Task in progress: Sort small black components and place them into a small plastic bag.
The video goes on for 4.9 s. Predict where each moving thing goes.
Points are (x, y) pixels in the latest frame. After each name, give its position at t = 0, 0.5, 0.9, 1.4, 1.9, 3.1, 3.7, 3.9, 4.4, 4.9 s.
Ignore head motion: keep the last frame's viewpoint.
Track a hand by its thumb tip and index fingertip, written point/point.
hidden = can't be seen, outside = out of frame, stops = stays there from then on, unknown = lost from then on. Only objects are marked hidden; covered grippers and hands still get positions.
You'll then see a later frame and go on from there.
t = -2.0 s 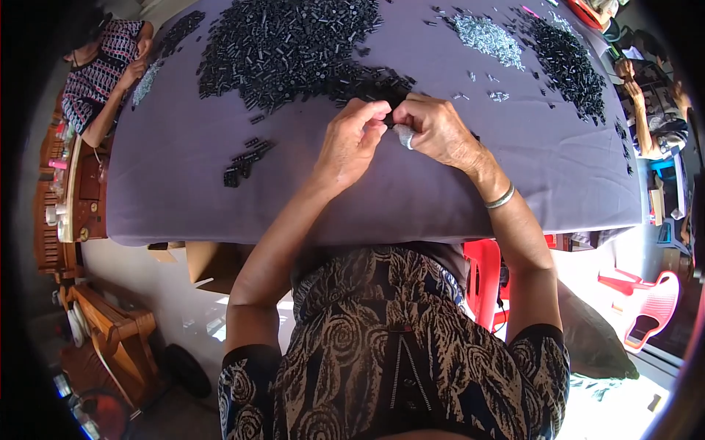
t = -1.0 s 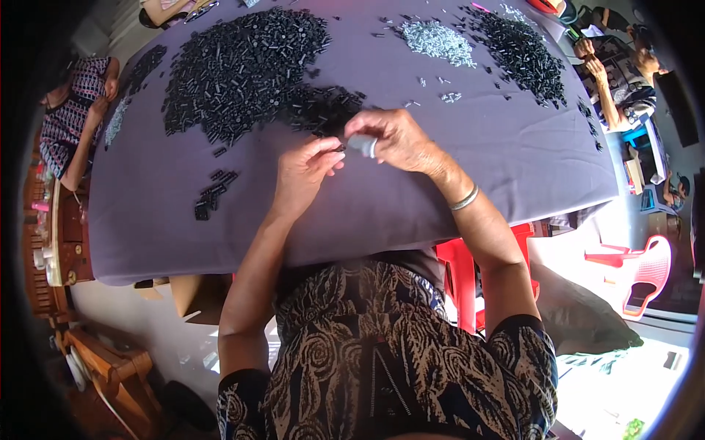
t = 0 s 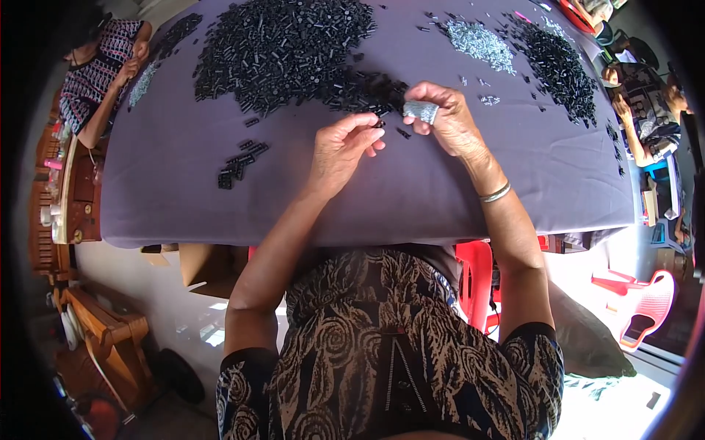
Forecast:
small black plastic clip piece: (403, 133) (403, 133) (403, 133) (405, 133) (393, 123) hidden hidden hidden hidden hidden
left hand: (380, 133)/(381, 121) (379, 133)/(380, 120) (369, 125)/(369, 111) (375, 129)/(375, 116) (383, 133)/(385, 121) (371, 133)/(376, 124) (372, 131)/(377, 124) (374, 134)/(379, 125) (372, 128)/(370, 115) (376, 128)/(374, 116)
right hand: (411, 110)/(406, 104) (390, 119)/(387, 117) (418, 106)/(412, 102) (413, 138)/(415, 132) (404, 122)/(400, 114) (390, 130)/(384, 122) (386, 129)/(383, 125) (387, 129)/(383, 125) (414, 95)/(401, 122) (428, 90)/(408, 119)

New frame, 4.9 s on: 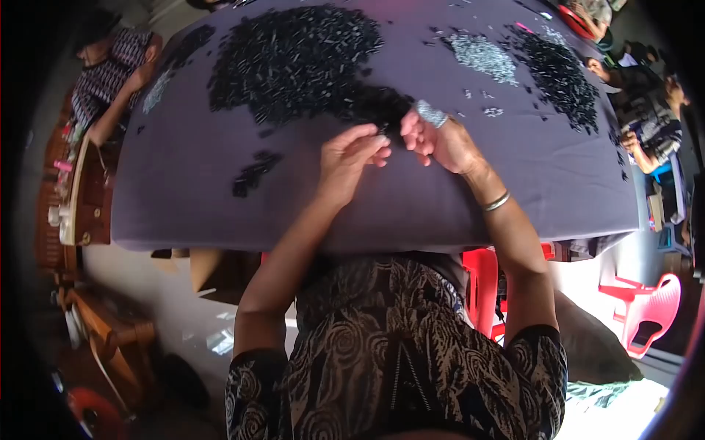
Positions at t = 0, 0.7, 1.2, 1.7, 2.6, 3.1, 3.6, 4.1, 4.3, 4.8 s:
small black plastic clip piece: (381, 132) (385, 133) (377, 132) (369, 130) (350, 135) hidden hidden hidden hidden hidden
left hand: (380, 140)/(377, 129) (383, 143)/(383, 134) (351, 132)/(353, 112) (363, 125)/(369, 132) (351, 143)/(349, 138) (290, 156)/(287, 141) (356, 135)/(362, 122) (350, 132)/(358, 121) (354, 134)/(363, 122) (360, 132)/(366, 118)
right hand: (427, 102)/(409, 131) (401, 109)/(391, 155) (357, 121)/(366, 151) (356, 131)/(367, 159) (358, 126)/(342, 159) (383, 121)/(379, 111) (414, 115)/(408, 107) (404, 125)/(400, 123) (397, 134)/(390, 129) (386, 132)/(384, 117)

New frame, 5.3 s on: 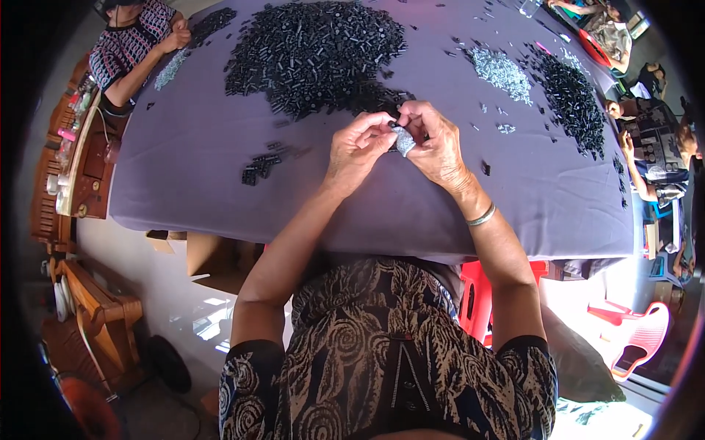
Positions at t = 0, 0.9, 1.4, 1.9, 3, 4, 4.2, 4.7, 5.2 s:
small black plastic clip piece: (393, 125) (381, 125) (387, 127) (390, 131) (400, 130) (360, 108) (368, 113) (384, 122) (395, 131)
small black plastic clip piece: hidden hidden hidden hidden hidden (391, 147) (392, 144) (398, 135) (405, 125)
left hand: (393, 136)/(395, 122) (373, 125)/(375, 115) (382, 135)/(387, 124) (390, 136)/(390, 127) (399, 136)/(399, 126) (361, 113)/(357, 103) unknown
right hand: (397, 133)/(405, 112) (387, 133)/(386, 128) (395, 131)/(394, 133) (469, 116)/(469, 110) (411, 123)/(408, 120) (410, 134)/(408, 131) (401, 147)/(396, 140) (409, 136)/(409, 131) (416, 121)/(409, 117)

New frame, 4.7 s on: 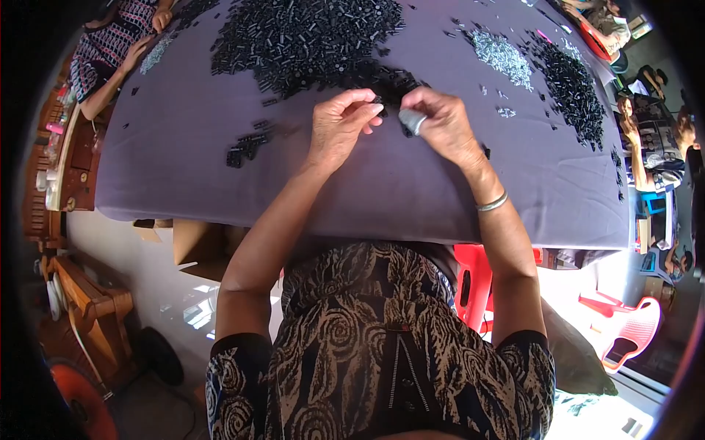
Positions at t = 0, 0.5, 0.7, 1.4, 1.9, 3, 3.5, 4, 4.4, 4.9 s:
small black plastic clip piece: (378, 101) (390, 111) (392, 112) (392, 112) (385, 107) (403, 114) (418, 124) (415, 125) (376, 110) hidden
left hand: (377, 108)/(376, 97) (389, 118)/(389, 107) (392, 119)/(391, 109) (394, 120)/(392, 110) (387, 114)/(387, 105) (404, 126)/(398, 111) (407, 127)/(409, 122) (397, 125)/(402, 126) (372, 120)/(370, 109) (294, 131)/(292, 114)
right hand: (405, 116)/(405, 111) (413, 100)/(405, 96) (408, 102)/(402, 97) (404, 104)/(399, 97) (395, 104)/(391, 97) (417, 97)/(400, 130) (400, 118)/(379, 140) (394, 117)/(381, 146) (405, 96)/(402, 125) (423, 124)/(419, 118)

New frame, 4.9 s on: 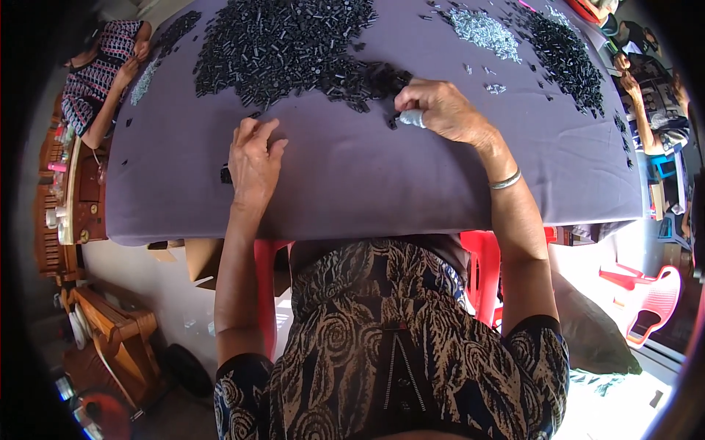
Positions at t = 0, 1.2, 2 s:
left hand: (282, 140)/(276, 124) (378, 111)/(377, 96) (390, 113)/(393, 101)

